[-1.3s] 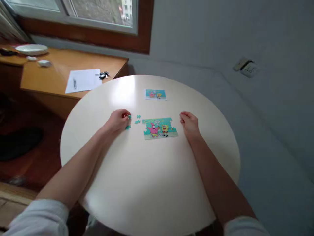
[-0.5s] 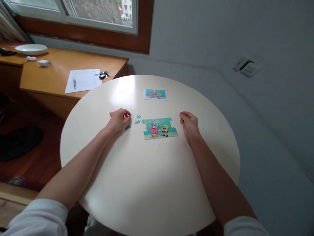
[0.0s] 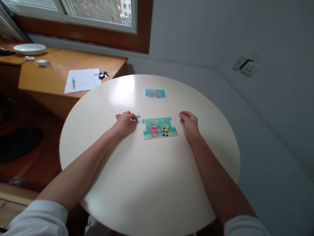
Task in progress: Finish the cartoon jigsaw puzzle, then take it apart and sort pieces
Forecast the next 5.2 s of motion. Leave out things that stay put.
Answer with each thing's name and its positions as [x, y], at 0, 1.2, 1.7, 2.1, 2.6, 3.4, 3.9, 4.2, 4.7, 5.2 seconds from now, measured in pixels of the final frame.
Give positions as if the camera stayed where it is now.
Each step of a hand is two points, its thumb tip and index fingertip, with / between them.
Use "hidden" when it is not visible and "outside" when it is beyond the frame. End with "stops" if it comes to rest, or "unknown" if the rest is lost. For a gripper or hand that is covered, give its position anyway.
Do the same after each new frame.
turquoise jigsaw piece: [137, 121] [141, 124] [145, 127] [145, 127] [145, 126] [142, 122] [147, 125] [149, 126] [149, 125] [172, 116]
left hand: [136, 121]/[137, 122] [142, 124]/[140, 124] [144, 126]/[140, 127] [144, 126]/[140, 128] [144, 126]/[140, 127] [144, 121]/[140, 121] [149, 128]/[146, 125] [151, 127]/[146, 125] [150, 125]/[147, 125] [142, 119]/[141, 120]
right hand: [179, 114]/[181, 114] [179, 114]/[181, 113] [179, 114]/[181, 113] [178, 114]/[181, 113] [179, 114]/[181, 113] [179, 114]/[180, 113] [153, 125]/[148, 121] [151, 127]/[150, 127] [148, 128]/[148, 126] [171, 115]/[174, 116]

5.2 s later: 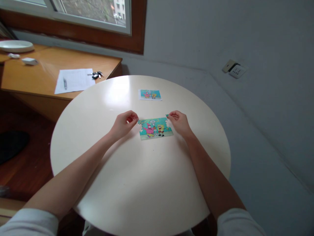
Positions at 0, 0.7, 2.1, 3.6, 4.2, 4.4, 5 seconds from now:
turquoise jigsaw piece: hidden hidden hidden [125, 119] [129, 120] [130, 120] [135, 122]
left hand: [138, 120]/[137, 121] [138, 120]/[137, 122] [137, 121]/[136, 122] [123, 121]/[125, 119] [127, 121]/[127, 121] [129, 119]/[129, 120] [135, 122]/[132, 122]

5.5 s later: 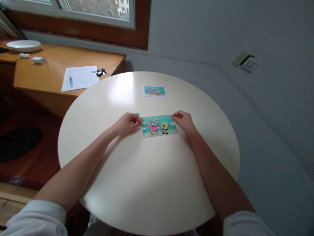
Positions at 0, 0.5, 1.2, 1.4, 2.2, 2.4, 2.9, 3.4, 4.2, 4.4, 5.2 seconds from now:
turquoise jigsaw piece: [143, 125] [144, 125] [142, 122] [138, 119] [132, 111] [130, 113] [129, 117] [128, 117] hidden hidden hidden
left hand: [142, 124]/[141, 126] [142, 125]/[141, 127] [140, 121]/[143, 122] [137, 118]/[140, 118] [132, 112]/[133, 110] [130, 112]/[130, 112] [129, 116]/[128, 116] [129, 115]/[129, 115] [137, 118]/[138, 117] [136, 118]/[137, 120] [138, 121]/[136, 119]

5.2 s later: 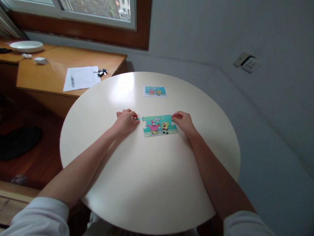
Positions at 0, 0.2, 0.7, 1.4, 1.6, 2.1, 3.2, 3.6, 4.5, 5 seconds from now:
turquoise jigsaw piece: [137, 119] [138, 119] [140, 119] [143, 120] stops
left hand: [139, 121]/[137, 119] [137, 120]/[138, 120] [137, 121]/[140, 120] [141, 119]/[141, 120] [142, 121]/[143, 122] [142, 120]/[143, 122] [142, 121]/[143, 123] [138, 122]/[146, 123] [135, 123]/[145, 125] [135, 123]/[144, 125]

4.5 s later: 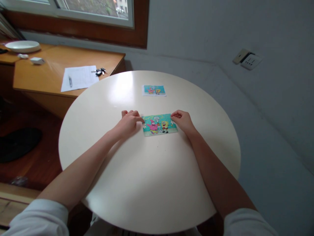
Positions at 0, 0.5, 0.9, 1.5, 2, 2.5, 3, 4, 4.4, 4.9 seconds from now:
turquoise jigsaw piece: hidden hidden hidden [127, 118] [127, 118] [127, 118] [128, 121] [129, 127] stops
turquoise jigsaw piece: hidden hidden hidden [127, 125] [127, 125] [125, 125] [126, 125] [126, 130] stops
left hand: [135, 123]/[144, 124] [134, 123]/[143, 125] [135, 123]/[144, 124] [122, 112]/[126, 112] [130, 124]/[128, 118] [127, 123]/[128, 120] [126, 122]/[127, 122] [128, 126]/[128, 128] [125, 127]/[128, 129] [124, 134]/[128, 129]

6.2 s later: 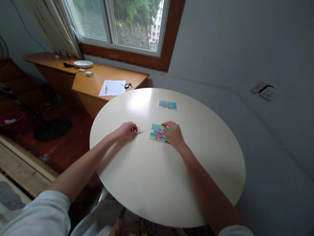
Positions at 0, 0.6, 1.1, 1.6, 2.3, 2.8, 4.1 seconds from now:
turquoise jigsaw piece: [140, 132] [141, 131] [156, 116] [172, 104] [170, 105] stops
turquoise jigsaw piece: [136, 134] [139, 133] [141, 132] [160, 106] [163, 106] stops
left hand: [137, 133]/[137, 132] [138, 132]/[137, 133] [140, 132]/[139, 133] [161, 107]/[160, 107] [165, 107]/[164, 108] [165, 103]/[166, 101] [164, 104]/[164, 106]
right hand: [165, 127]/[160, 126] [142, 131]/[139, 132] [154, 118]/[157, 116] [170, 103]/[171, 102] [170, 105]/[170, 104] [170, 106]/[168, 102] [168, 105]/[167, 102]

